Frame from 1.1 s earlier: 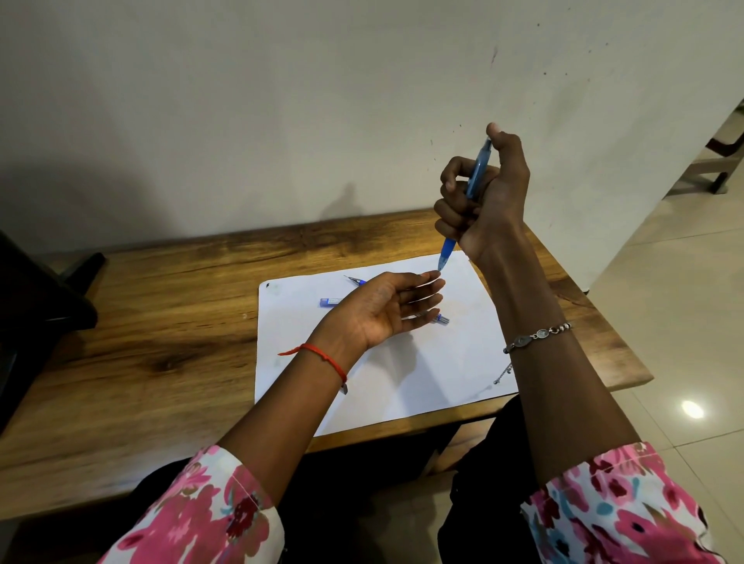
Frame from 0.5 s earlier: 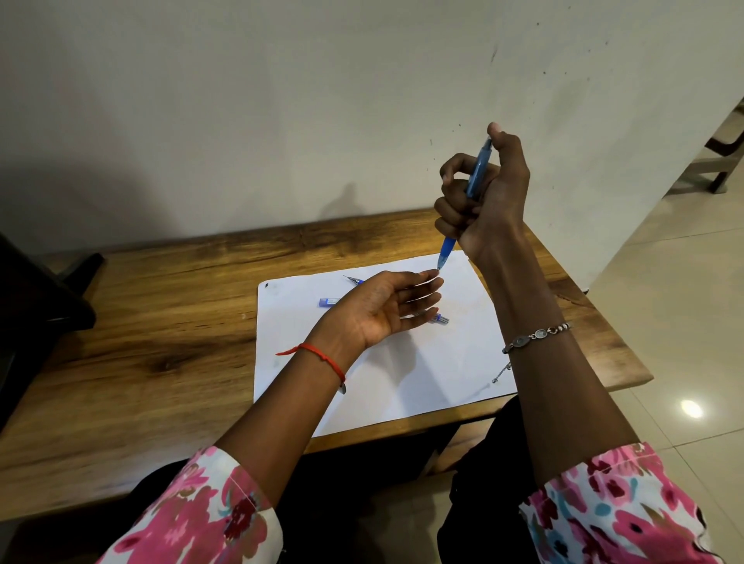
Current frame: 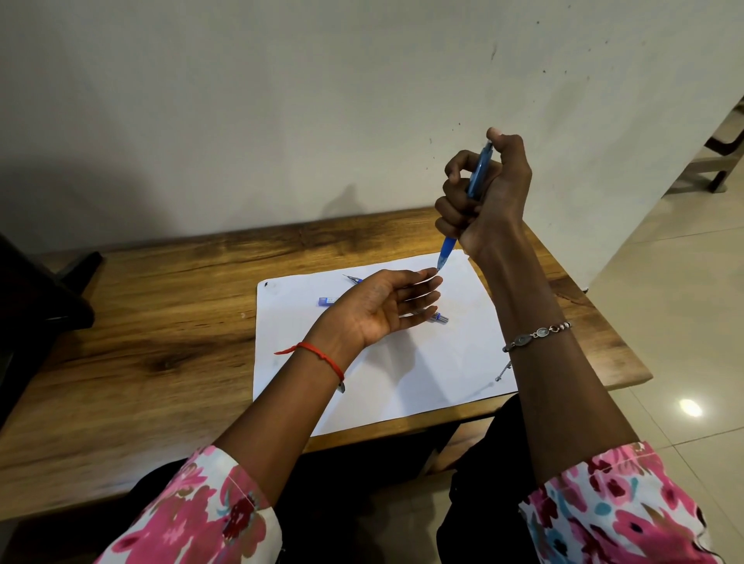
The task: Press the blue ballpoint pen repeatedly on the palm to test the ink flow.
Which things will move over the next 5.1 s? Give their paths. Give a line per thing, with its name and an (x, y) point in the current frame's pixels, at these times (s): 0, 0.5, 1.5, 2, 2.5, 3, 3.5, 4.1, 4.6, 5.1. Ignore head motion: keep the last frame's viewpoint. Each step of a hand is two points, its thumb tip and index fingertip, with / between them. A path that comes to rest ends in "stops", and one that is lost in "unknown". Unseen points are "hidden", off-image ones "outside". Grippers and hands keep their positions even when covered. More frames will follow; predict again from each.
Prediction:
blue retractable ballpoint pen: (467, 205) (468, 204) (466, 204) (469, 203) (471, 204) (473, 203) (473, 205) (474, 205) (453, 210) (422, 211)
left hand: (427, 279)/(438, 277) (428, 279)/(438, 277) (426, 280)/(437, 277) (428, 281)/(439, 277) (429, 280)/(439, 278) (427, 281)/(439, 277) (426, 281)/(439, 278) (427, 279)/(439, 277) (391, 243)/(420, 247) (371, 227)/(392, 225)
right hand: (485, 135)/(455, 183) (486, 136)/(454, 183) (488, 133)/(467, 191) (487, 134)/(472, 187) (491, 134)/(474, 186) (494, 132)/(475, 186) (492, 134)/(473, 186) (503, 136)/(475, 185) (487, 170)/(473, 185) (452, 195)/(433, 199)

